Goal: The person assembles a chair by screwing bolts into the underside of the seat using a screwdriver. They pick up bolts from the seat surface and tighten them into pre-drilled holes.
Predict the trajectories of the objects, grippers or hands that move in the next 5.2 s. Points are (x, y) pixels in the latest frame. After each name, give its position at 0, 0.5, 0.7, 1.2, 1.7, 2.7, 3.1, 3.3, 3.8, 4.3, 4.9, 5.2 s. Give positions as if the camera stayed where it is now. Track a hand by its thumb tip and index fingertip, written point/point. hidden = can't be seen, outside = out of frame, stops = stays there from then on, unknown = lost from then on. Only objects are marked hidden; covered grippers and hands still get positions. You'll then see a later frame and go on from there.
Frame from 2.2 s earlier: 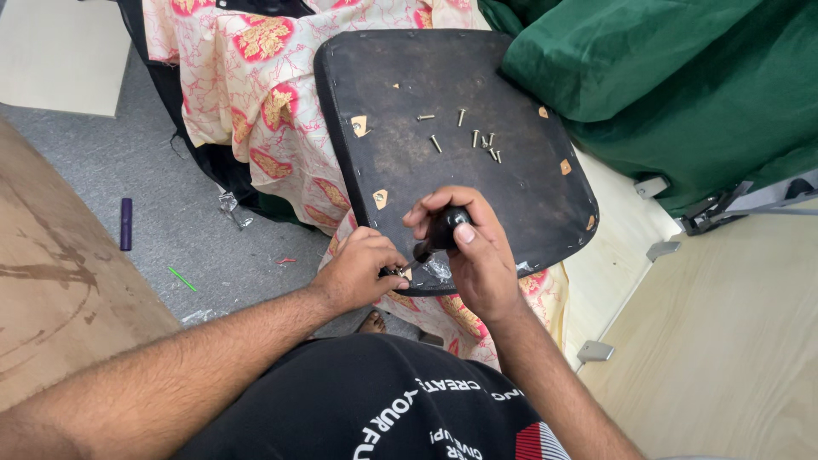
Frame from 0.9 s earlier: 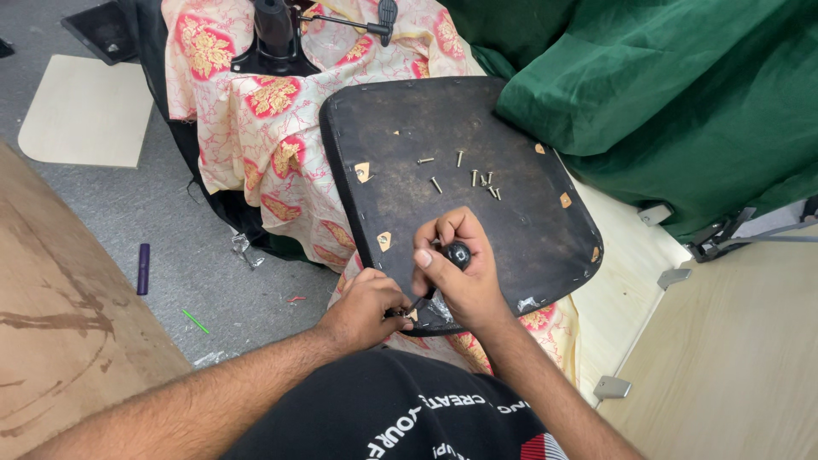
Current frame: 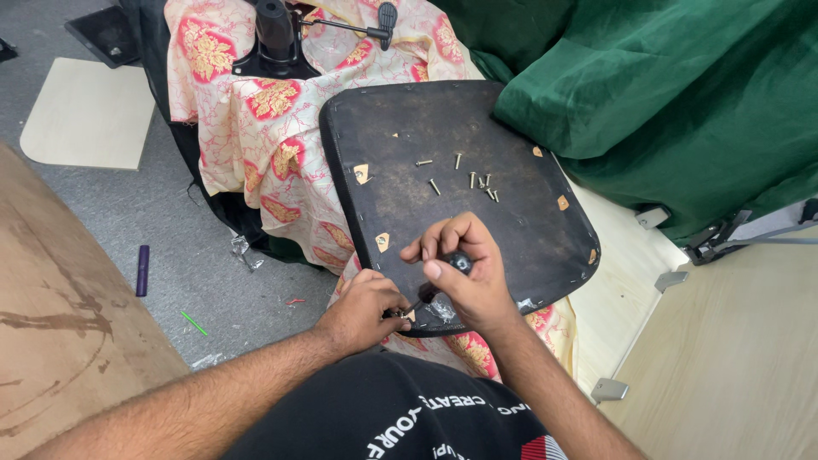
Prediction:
black-handled screwdriver: (437, 281) (436, 284) (434, 277) (428, 276) (424, 273) (420, 276) (424, 274) (425, 283) (425, 283) (426, 287) (427, 278) (412, 277)
right hand: (431, 260)/(441, 245) (432, 267)/(438, 249) (434, 261)/(426, 244) (434, 263)/(422, 248) (435, 259)/(420, 246) (432, 265)/(412, 252) (432, 255)/(418, 243) (429, 275)/(423, 259) (433, 276)/(422, 263) (429, 280)/(425, 265) (422, 262)/(426, 249) (424, 263)/(413, 254)

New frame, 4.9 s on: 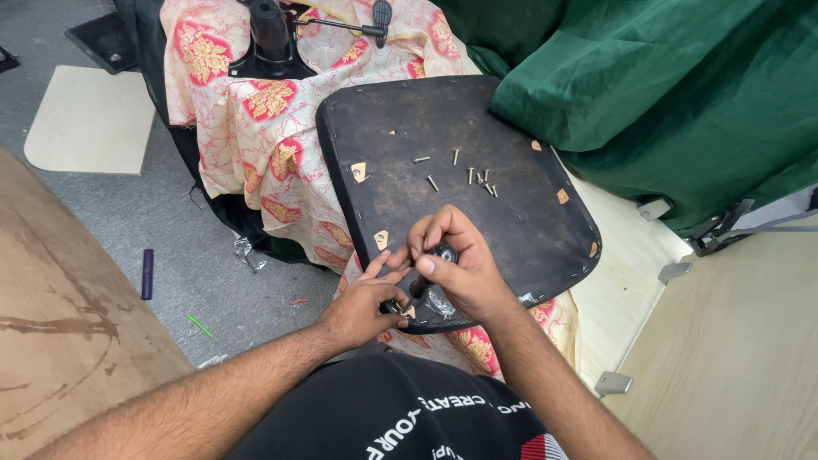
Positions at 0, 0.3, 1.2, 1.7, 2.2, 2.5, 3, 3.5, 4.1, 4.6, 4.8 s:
right hand: (420, 256)/(424, 243) (422, 256)/(411, 248) (425, 264)/(411, 253) (432, 260)/(412, 255) (423, 262)/(419, 247) (426, 258)/(404, 245) (434, 254)/(408, 248) (444, 240)/(415, 236) (449, 260)/(429, 242) (447, 262)/(430, 246) (435, 252)/(442, 238)

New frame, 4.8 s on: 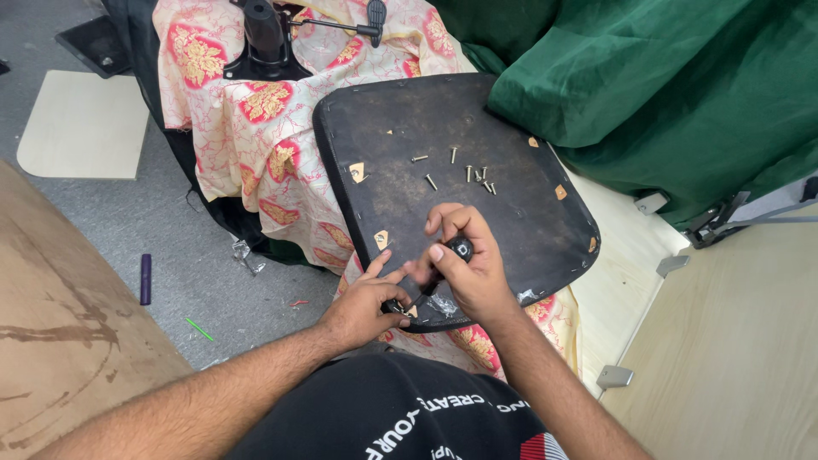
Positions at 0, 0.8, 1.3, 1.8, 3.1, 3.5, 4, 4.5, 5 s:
black-handled screwdriver: (438, 271) (422, 273) (429, 275) (438, 270) (440, 280) (508, 249) (544, 243) (532, 245) (529, 244)
left hand: (406, 326)/(405, 310) (406, 326)/(406, 310) (404, 327)/(406, 311) (405, 325)/(404, 311) (409, 323)/(407, 311) (411, 322)/(409, 313) (418, 286)/(416, 281) (439, 196)/(450, 177) (443, 182)/(445, 181)
right hand: (434, 250)/(442, 236) (432, 268)/(424, 247) (427, 284)/(430, 236) (429, 274)/(453, 227) (440, 280)/(452, 247) (535, 241)/(569, 225) (573, 233)/(598, 242) (556, 229)/(584, 226) (553, 225)/(581, 222)

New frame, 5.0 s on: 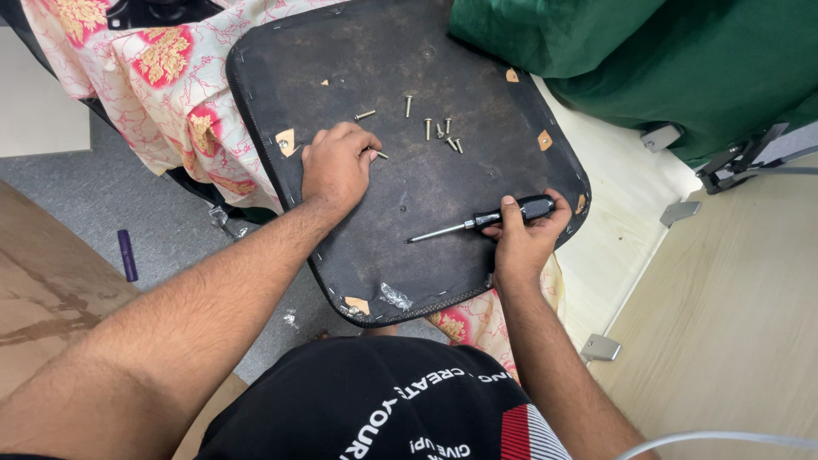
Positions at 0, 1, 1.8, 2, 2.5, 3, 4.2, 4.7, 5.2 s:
black-handled screwdriver: (483, 220) (479, 217) (483, 220) (482, 225) (478, 223) (471, 223) (570, 156) (542, 84) (546, 75)
silver bolt: (380, 153) hidden (369, 130) hidden hidden hidden hidden hidden hidden
silver bolt: (440, 130) (440, 130) (502, 134) (502, 125) (500, 102) (498, 82) (511, 107) stops
left hand: (375, 151)/(378, 149) (401, 152)/(396, 133) (492, 132)/(496, 126) (519, 103)/(520, 105) (507, 71)/(507, 70) (504, 70)/(498, 78) (514, 99)/(513, 99) stops
right hand: (510, 198)/(545, 190) (501, 195)/(540, 193) (507, 197)/(544, 194) (506, 201)/(543, 199) (501, 199)/(538, 193) (494, 198)/(531, 193) (592, 150)/(652, 146) (581, 68)/(581, 92) (581, 57)/(580, 76)

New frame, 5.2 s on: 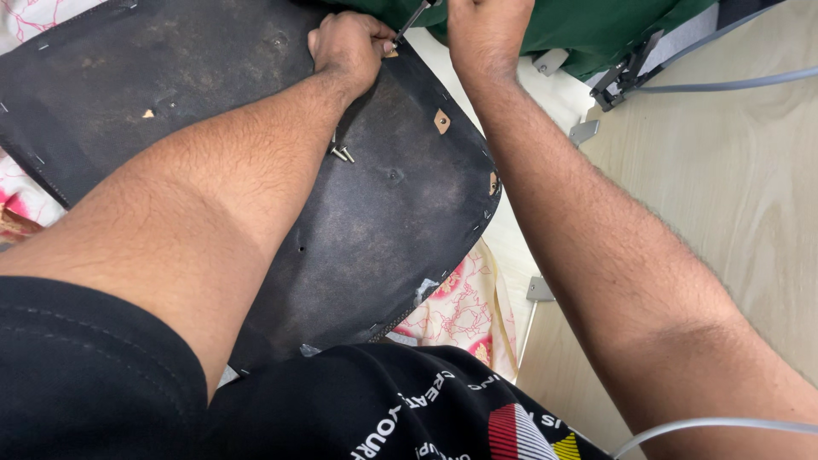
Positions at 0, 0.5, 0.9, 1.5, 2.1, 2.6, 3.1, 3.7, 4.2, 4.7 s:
black-handled screwdriver: (422, 9) (417, 1) outside outside outside outside outside outside outside outside
left hand: (390, 44)/(391, 40) (393, 52)/(390, 42) (393, 54)/(388, 41) (390, 58)/(388, 45) stops
right hand: outside/(463, 5) outside outside outside outside outside outside outside outside outside

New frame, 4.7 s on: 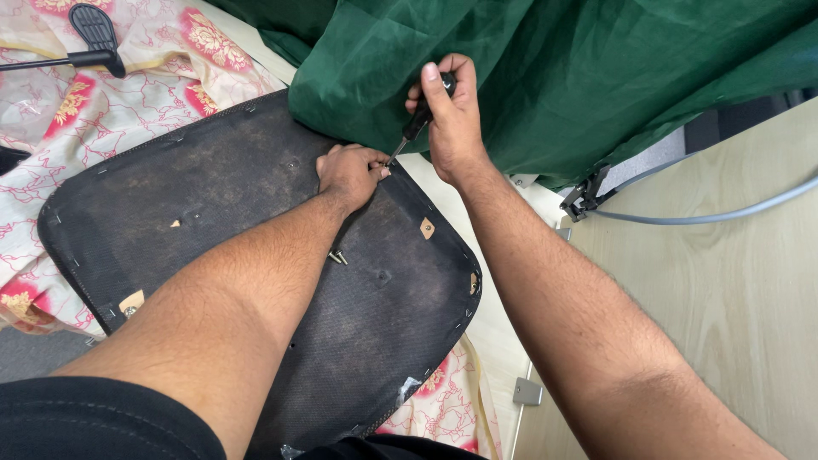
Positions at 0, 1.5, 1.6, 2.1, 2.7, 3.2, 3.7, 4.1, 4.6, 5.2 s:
right hand: (431, 68)/(432, 64) (419, 73)/(414, 66) (427, 75)/(411, 64) (436, 74)/(417, 71) (421, 79)/(417, 68) (412, 77)/(410, 75) (413, 79)/(419, 73) (416, 78)/(410, 72) (416, 76)/(410, 70) (395, 86)/(409, 79)

